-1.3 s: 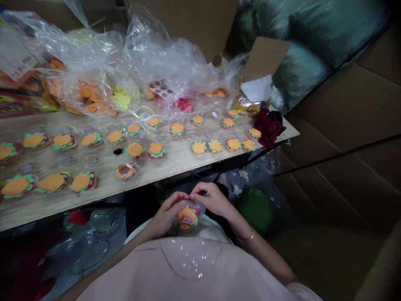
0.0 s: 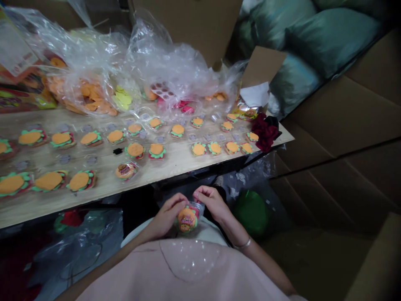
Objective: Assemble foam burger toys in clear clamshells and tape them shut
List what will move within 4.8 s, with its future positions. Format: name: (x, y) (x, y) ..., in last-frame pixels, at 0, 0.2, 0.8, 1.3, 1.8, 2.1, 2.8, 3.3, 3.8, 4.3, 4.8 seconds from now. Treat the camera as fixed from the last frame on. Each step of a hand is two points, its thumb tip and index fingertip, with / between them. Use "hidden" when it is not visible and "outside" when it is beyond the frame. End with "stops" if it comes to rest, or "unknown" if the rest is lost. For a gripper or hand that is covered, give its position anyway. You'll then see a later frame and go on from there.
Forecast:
foam burger in labeled clear clamshell: (187, 219) (187, 220) (186, 219) (187, 223) (188, 225) (187, 228) (156, 213) (162, 180) (126, 176) (121, 178) (92, 163)
foam burger in labeled clear clamshell: (126, 171) (126, 171) (126, 171) (126, 171) (126, 171) (126, 171) (126, 171) (129, 173) (135, 186) (133, 183) (131, 178)
left hand: (188, 202)/(187, 206) (188, 203)/(187, 207) (188, 202)/(187, 204) (190, 205)/(187, 210) (190, 208)/(186, 214) (188, 208)/(184, 215) (153, 206)/(153, 197) (131, 177)/(127, 171) unknown
right hand: (194, 194)/(195, 198) (195, 192)/(196, 197) (191, 197)/(192, 201) (189, 208)/(188, 204) (189, 211)/(191, 209) (184, 211)/(187, 210) (161, 195)/(160, 192) (170, 171)/(172, 170) (137, 171)/(141, 170) (139, 177)/(137, 180) (121, 184)/(125, 172)

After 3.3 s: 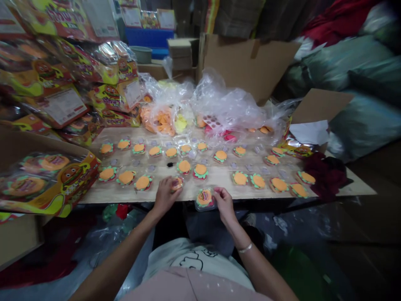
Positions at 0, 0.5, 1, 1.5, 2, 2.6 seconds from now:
foam burger in labeled clear clamshell: (205, 198) (178, 186) (174, 186) (162, 170) (15, 175) outside
foam burger in labeled clear clamshell: (177, 183) (180, 196) (178, 193) (177, 188) (175, 191) (52, 154)
right hand: (214, 192)/(215, 191) (188, 184)/(189, 183) (186, 190)/(185, 192) (173, 192)/(177, 182) (170, 196)/(170, 182) (30, 168)/(44, 143)

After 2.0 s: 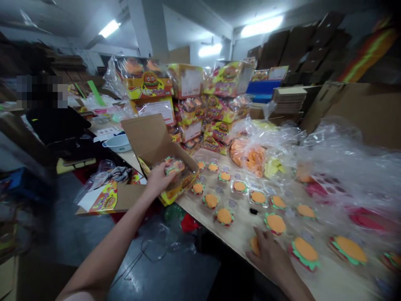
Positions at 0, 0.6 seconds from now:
foam burger in labeled clear clamshell: (174, 167) (157, 171)
foam burger in labeled clear clamshell: (257, 246) (188, 159)
left hand: (175, 171)/(171, 167) (167, 176)/(166, 176)
right hand: (252, 249)/(254, 230) (181, 167)/(190, 152)

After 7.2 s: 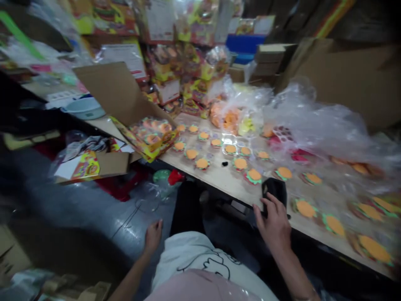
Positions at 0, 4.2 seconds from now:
red plastic bag: (175, 177) (163, 195)

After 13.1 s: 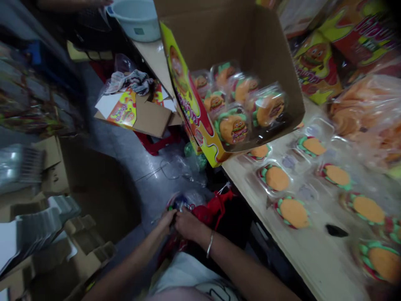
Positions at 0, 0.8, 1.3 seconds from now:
blue tape dispenser: (180, 205) (168, 213) (162, 208)
left hand: (178, 209)/(179, 210) (160, 212)/(161, 213) (152, 216)/(160, 211)
right hand: (177, 228)/(178, 229) (181, 220)/(181, 221) unknown

